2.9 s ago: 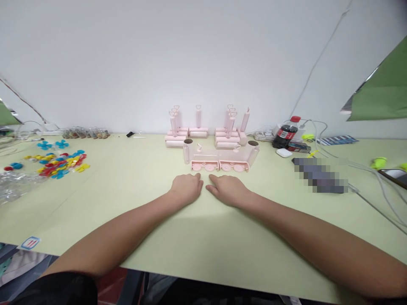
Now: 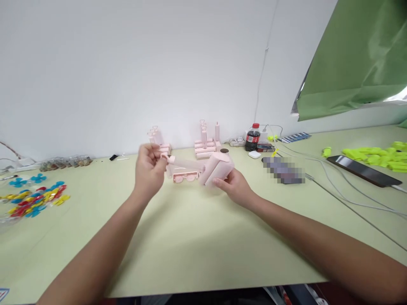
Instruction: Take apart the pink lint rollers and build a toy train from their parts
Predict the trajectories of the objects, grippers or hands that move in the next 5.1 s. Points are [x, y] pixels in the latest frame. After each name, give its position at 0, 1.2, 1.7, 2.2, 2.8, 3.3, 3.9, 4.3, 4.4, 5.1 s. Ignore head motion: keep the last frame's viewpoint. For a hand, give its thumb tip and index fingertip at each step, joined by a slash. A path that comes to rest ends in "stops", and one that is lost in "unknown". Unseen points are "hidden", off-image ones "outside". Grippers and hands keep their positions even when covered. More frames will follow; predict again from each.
pink lint roller frame: [207, 169] [177, 176] [179, 178] [198, 185] [194, 194] [194, 199] [204, 195] [186, 211] [177, 213] [180, 186]
clear roller cover: [221, 168] [211, 185] [211, 181] stops
white sticky paper roll: [214, 168] [178, 168] [180, 169] [201, 176] [210, 197] [210, 201] [215, 186] [214, 187] [213, 188] [211, 199]
pink round end cap: hidden hidden hidden hidden hidden hidden [209, 177] [205, 182] [203, 184] [198, 199]
translucent pink roller handle: [182, 165] [174, 191] [175, 192] [193, 200] [188, 209] [183, 218] [190, 209] [178, 204] [176, 203] [156, 196]
pink heart-shaped hook: hidden [171, 213] [172, 216] [187, 227] [179, 225] [172, 223] [178, 218] [158, 198] [154, 195] [145, 196]
left hand: [168, 159]/[166, 152] [183, 181]/[179, 187] [185, 183]/[181, 189] [202, 193]/[199, 198] [202, 202]/[199, 188] [193, 205]/[196, 199] [196, 183]/[199, 178] [192, 182]/[197, 185] [189, 186]/[194, 191] [198, 201]/[201, 195]
right hand: [213, 178]/[213, 171] [220, 188]/[212, 177] [221, 186]/[214, 175] [217, 185]/[217, 184] [207, 211]/[203, 190] [207, 216]/[202, 195] [212, 200]/[211, 183] [210, 198]/[211, 184] [211, 198]/[210, 184] [214, 208]/[209, 199]

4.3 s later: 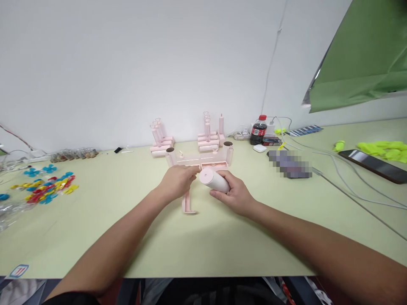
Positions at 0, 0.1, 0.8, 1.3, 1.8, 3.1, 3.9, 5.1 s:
pink lint roller frame: [187, 203] [178, 205] [176, 196] stops
white sticky paper roll: [215, 180] [214, 181] [213, 192] [214, 194] [217, 181] [201, 179] [183, 166] [188, 170]
pink round end cap: [206, 175] [205, 177] [199, 192] [201, 194] [193, 180] hidden hidden [214, 191]
pink round end cap: hidden hidden hidden hidden hidden [211, 194] [221, 192] [225, 193]
translucent pink roller handle: [180, 196] [177, 195] [159, 188] stops
pink heart-shaped hook: [159, 190] [156, 187] [147, 188] stops
left hand: [193, 175]/[198, 178] [191, 179]/[195, 184] [199, 194]/[202, 188] [198, 198]/[202, 191] [196, 187]/[195, 178] [194, 176]/[192, 171] [177, 165]/[174, 167] [182, 168]/[178, 171]
right hand: [211, 191]/[213, 177] [212, 191]/[212, 178] [216, 201]/[211, 192] [215, 203]/[212, 193] [215, 194]/[211, 186] [214, 189]/[206, 190] [224, 196]/[217, 195] [229, 191]/[226, 194]

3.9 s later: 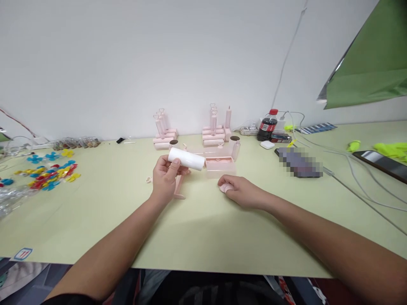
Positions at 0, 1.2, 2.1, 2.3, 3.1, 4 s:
white sticky paper roll: [187, 159] [192, 164] [190, 163] [188, 162] [254, 157] [247, 160]
left hand: [180, 158]/[177, 160] [186, 161]/[181, 164] [184, 161]/[180, 164] [183, 161]/[179, 163] [223, 200]/[222, 186] [240, 215]/[233, 191]
right hand: [227, 192]/[220, 191] [233, 187]/[229, 190] [230, 176]/[223, 169] [228, 179]/[222, 170] [247, 156]/[261, 139] [238, 171]/[225, 164]

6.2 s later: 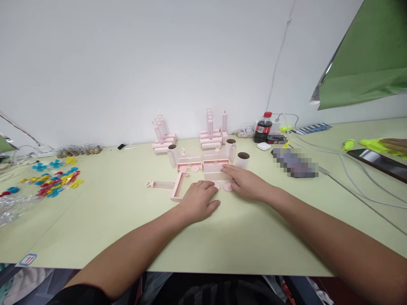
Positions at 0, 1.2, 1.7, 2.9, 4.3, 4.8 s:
pink lint roller frame: [177, 186] [203, 192] [213, 208] [212, 177] [221, 184] [220, 184]
translucent pink roller handle: [163, 185] [185, 190] hidden [188, 186] [202, 192] [201, 192]
left hand: [219, 202]/[220, 191] [194, 195]/[198, 187] [208, 214]/[209, 206] [198, 192]/[197, 189] [205, 195]/[210, 191] [204, 195]/[209, 190]
right hand: [234, 183]/[221, 170] [210, 195]/[206, 199] [209, 207]/[218, 223] [206, 223]/[206, 199] [204, 233]/[204, 202] unknown

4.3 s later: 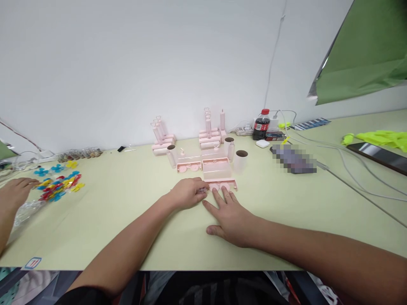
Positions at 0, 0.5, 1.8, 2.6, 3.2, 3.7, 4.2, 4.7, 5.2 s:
translucent pink roller handle: [202, 191] [201, 191] [200, 185] [190, 180] [200, 176] [247, 168] [243, 170] stops
pink heart-shaped hook: hidden hidden [218, 202] [219, 149] [218, 157] [217, 164] stops
left hand: [205, 194]/[210, 190] [205, 194]/[209, 189] [206, 181]/[206, 192] [193, 170]/[198, 188] [209, 181]/[207, 185] [220, 200]/[221, 195] [213, 199]/[213, 200] [213, 195]/[211, 200] [102, 153]/[109, 163]

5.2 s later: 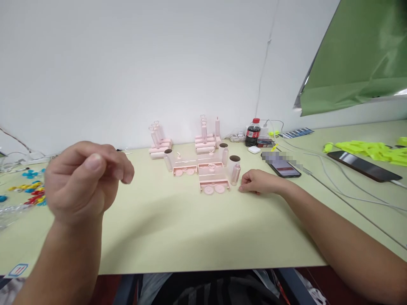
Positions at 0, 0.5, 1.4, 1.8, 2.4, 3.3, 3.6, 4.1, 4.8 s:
pink lint roller with heart hook: [156, 149] [156, 149] [157, 149] [131, 130] [158, 158] [155, 165] [156, 165] [159, 165] [173, 170]
clear roller cover: [158, 156] [158, 156] [158, 154] [140, 133] [176, 152] [181, 177] [181, 177] [182, 176] hidden
left hand: [111, 153]/[115, 163] [149, 133]/[146, 129] [161, 145]/[156, 145] [124, 120]/[123, 126] [136, 151]/[144, 160] [137, 157]/[143, 167] [137, 158]/[144, 167] [140, 159]/[146, 167] [155, 162]/[162, 172]
right hand: [240, 191]/[249, 191] [254, 192]/[250, 192] [254, 181]/[252, 179] [244, 176]/[246, 176] [176, 164]/[180, 156] [184, 186]/[184, 176] [185, 184]/[185, 175] [188, 183]/[187, 174] [173, 189]/[171, 172]

